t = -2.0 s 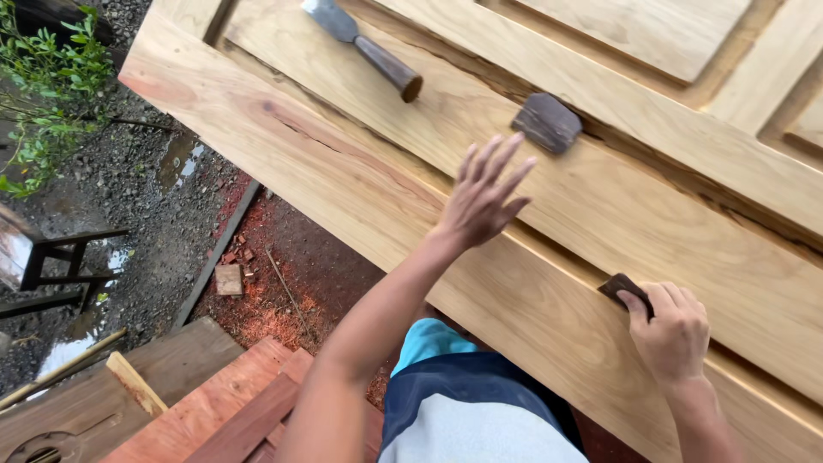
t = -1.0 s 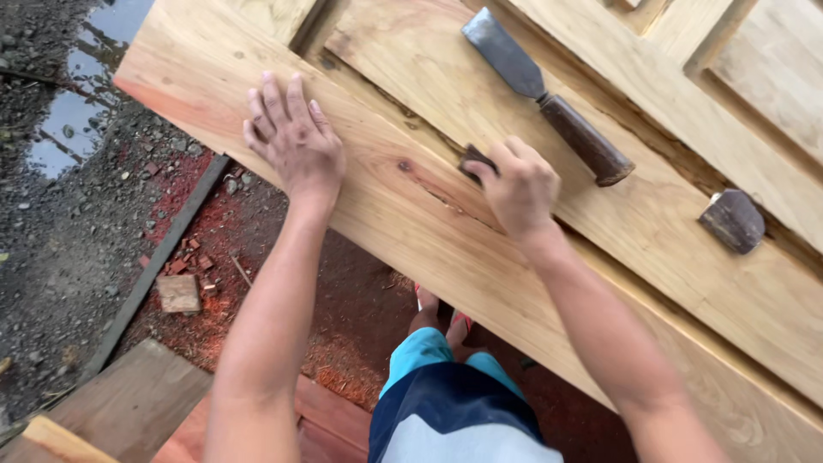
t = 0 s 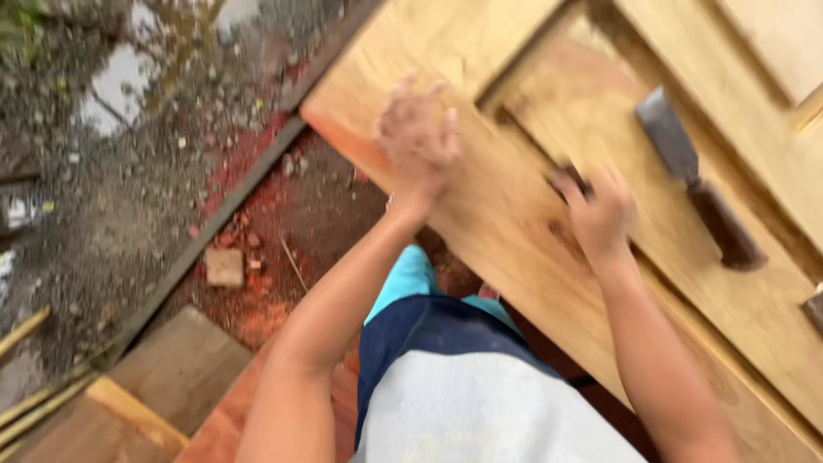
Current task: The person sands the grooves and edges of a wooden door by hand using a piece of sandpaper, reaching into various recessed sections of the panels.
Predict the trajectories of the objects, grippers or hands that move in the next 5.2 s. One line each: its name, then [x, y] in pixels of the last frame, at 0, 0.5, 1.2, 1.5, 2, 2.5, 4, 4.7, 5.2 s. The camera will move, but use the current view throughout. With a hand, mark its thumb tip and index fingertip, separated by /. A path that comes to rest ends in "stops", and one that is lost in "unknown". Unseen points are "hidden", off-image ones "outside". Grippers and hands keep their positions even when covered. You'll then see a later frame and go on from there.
flat folded dark sandpaper piece: [570, 179] [541, 149] [489, 104] [493, 104] [492, 105] [556, 146] [537, 138] [621, 218] [565, 171]
left hand: [453, 112]/[441, 83] outside outside outside outside outside outside outside outside
right hand: [557, 174]/[588, 197] [526, 144]/[555, 168] [488, 110]/[514, 125] [479, 103]/[514, 119] [477, 103]/[512, 119] [530, 144]/[558, 145] [521, 131]/[541, 141] [598, 206]/[624, 226] [545, 161]/[560, 167]

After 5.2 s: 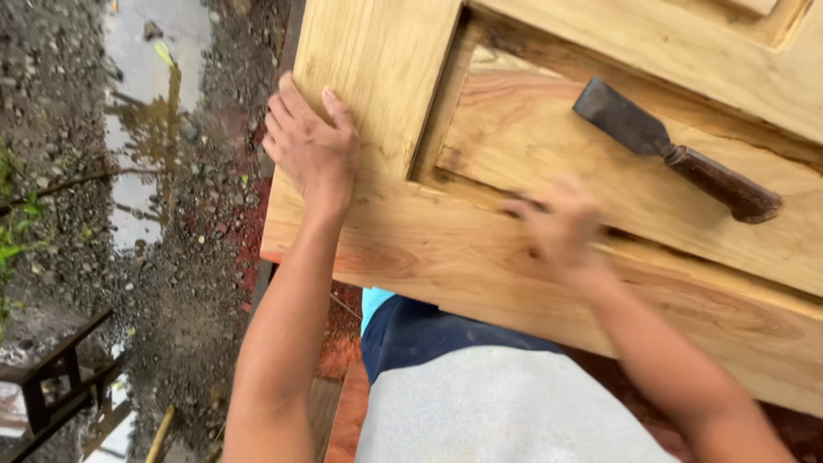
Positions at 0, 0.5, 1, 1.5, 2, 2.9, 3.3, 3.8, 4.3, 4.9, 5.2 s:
flat folded dark sandpaper piece: [526, 205] [444, 178] [445, 169] [467, 192] [461, 127] [481, 273] [474, 275] [477, 280] [536, 225] [508, 215] [439, 185]
left hand: [323, 93]/[286, 78] [323, 97]/[285, 82] [334, 100]/[289, 81] [358, 118]/[310, 97] [327, 122]/[295, 99] [507, 279]/[485, 235] [490, 270]/[475, 252] [477, 261]/[482, 238] [358, 139]/[338, 118] [355, 123]/[344, 103] [359, 127]/[348, 106]
right hand: [503, 202]/[520, 203] [424, 178]/[450, 179] [428, 186]/[461, 174] [454, 195]/[485, 200] [439, 135]/[458, 124] [495, 310]/[506, 290] [492, 303]/[492, 294] [484, 317]/[490, 270] [557, 246]/[537, 234] [540, 223]/[506, 210] [480, 207]/[433, 188]

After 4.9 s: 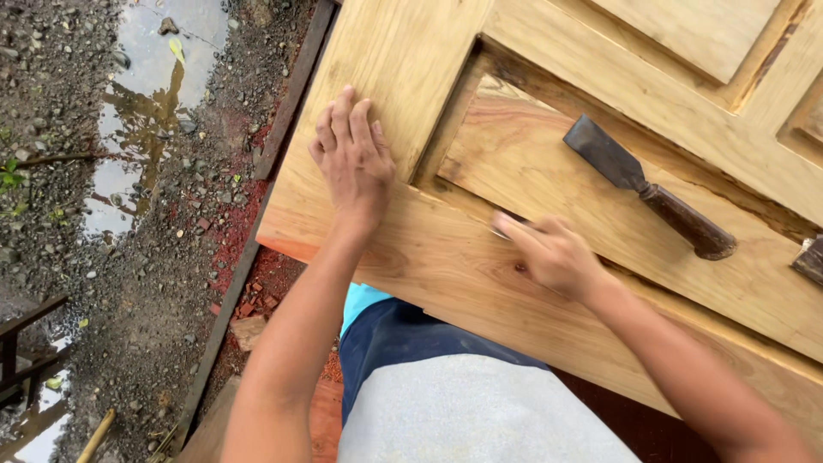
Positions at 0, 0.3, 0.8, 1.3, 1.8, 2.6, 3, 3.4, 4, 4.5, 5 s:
flat folded dark sandpaper piece: [502, 226] [442, 193] [515, 234] [444, 193] [452, 203] [489, 219] [486, 217] [528, 241] [456, 202] [419, 187] [463, 208]
left hand: [375, 123]/[367, 104] [377, 127]/[370, 107] [378, 128]/[375, 112] [375, 122]/[376, 107] [372, 126]/[375, 111] [380, 135]/[375, 112] [382, 136]/[375, 112] [385, 139]/[377, 116] [384, 136]/[375, 112] [383, 137]/[374, 113] [383, 137]/[376, 119]
right hand: [529, 237]/[500, 222] [475, 218]/[436, 193] [537, 248]/[511, 233] [470, 213]/[435, 198] [480, 210]/[445, 201] [506, 242]/[483, 222] [496, 248]/[476, 216] [509, 265]/[504, 233] [470, 232]/[447, 207] [438, 212]/[414, 190] [477, 234]/[454, 214]

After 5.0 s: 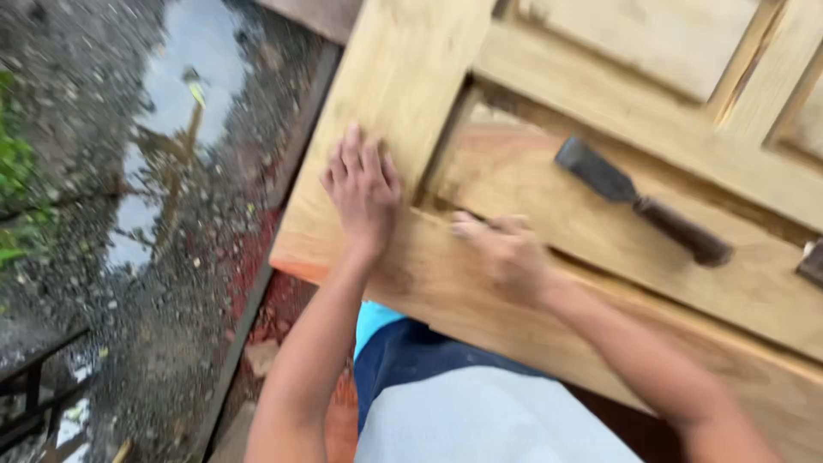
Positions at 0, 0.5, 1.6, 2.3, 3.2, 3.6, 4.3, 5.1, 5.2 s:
flat folded dark sandpaper piece: [465, 220] [516, 243] [532, 235] [469, 200] [491, 210] [496, 218] [528, 229] [541, 236] [520, 219]
left hand: [385, 158]/[377, 142] [385, 150]/[376, 131] [386, 146]/[378, 134] [390, 147]/[375, 133] [374, 155]/[383, 140] [382, 145]/[384, 140] [431, 224]/[425, 197] [400, 196]/[399, 187] [404, 198]/[406, 188]
right hand: [481, 244]/[457, 226] [526, 258]/[509, 243] [508, 241]/[529, 225] [455, 194]/[467, 201] [481, 204]/[489, 207] [486, 209]/[499, 213] [516, 231]/[535, 226] [526, 238]/[553, 235] [502, 216]/[530, 221]

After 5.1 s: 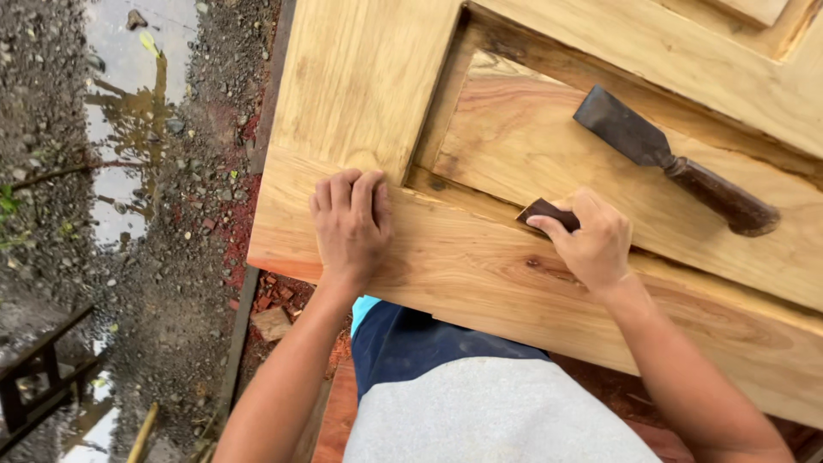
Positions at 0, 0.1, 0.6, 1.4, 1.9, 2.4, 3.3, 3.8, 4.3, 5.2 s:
flat folded dark sandpaper piece: [547, 215] [522, 196] [609, 129] stops
thick folded dark sandpaper piece: outside outside outside [630, 261] [543, 284] [515, 284] [451, 194] [506, 214] [421, 181] [515, 212]
left hand: [381, 186]/[379, 175] [386, 186]/[387, 174] [378, 180]/[378, 174] [385, 186]/[385, 182] [541, 291]/[542, 237] [531, 290]/[534, 248] [351, 77]/[359, 69] [353, 76]/[360, 69] [351, 75]/[359, 72] [363, 76]/[368, 71]
right hand: [530, 221]/[561, 217] [501, 198]/[535, 203] outside [605, 281]/[604, 266] [521, 325]/[536, 304] [510, 299]/[523, 276] [481, 206]/[453, 193] [533, 218]/[504, 210] [439, 187]/[416, 175] [537, 220]/[514, 208]

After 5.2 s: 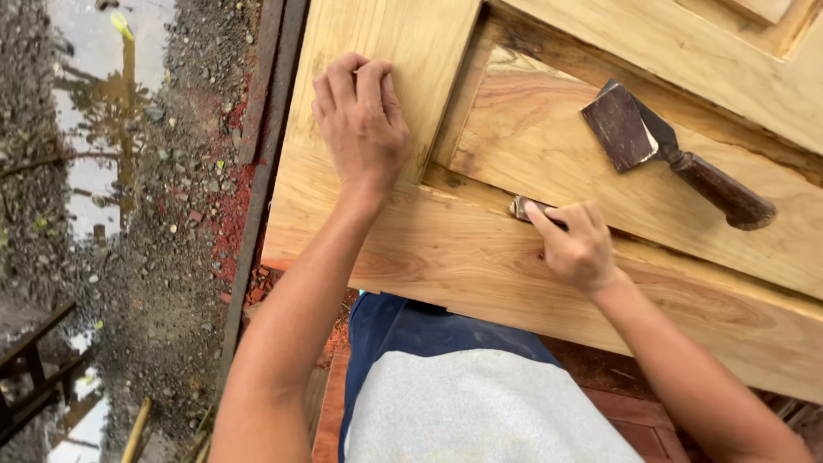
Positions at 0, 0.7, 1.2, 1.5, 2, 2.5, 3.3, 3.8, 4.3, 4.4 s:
thick folded dark sandpaper piece: [529, 210] [578, 228] [641, 246] [626, 309] [567, 302] [592, 217] [451, 179] [570, 224] [589, 263] [590, 261]
left hand: [385, 77]/[388, 71] [394, 73]/[397, 71] [390, 75]/[391, 75] [591, 326]/[613, 290] [555, 298]/[547, 301] [363, 93]/[370, 83] [385, 98]/[387, 94] [383, 106]/[385, 100] [594, 301]/[601, 254] [583, 264]/[587, 246]
right hand: [552, 218]/[530, 207] [606, 233]/[578, 223] [663, 249]/[650, 239] [644, 321]/[640, 301] [561, 308]/[563, 294] [572, 216]/[599, 210] [436, 176]/[468, 179] [557, 220]/[577, 233] [573, 301]/[588, 265] [581, 315]/[582, 285]

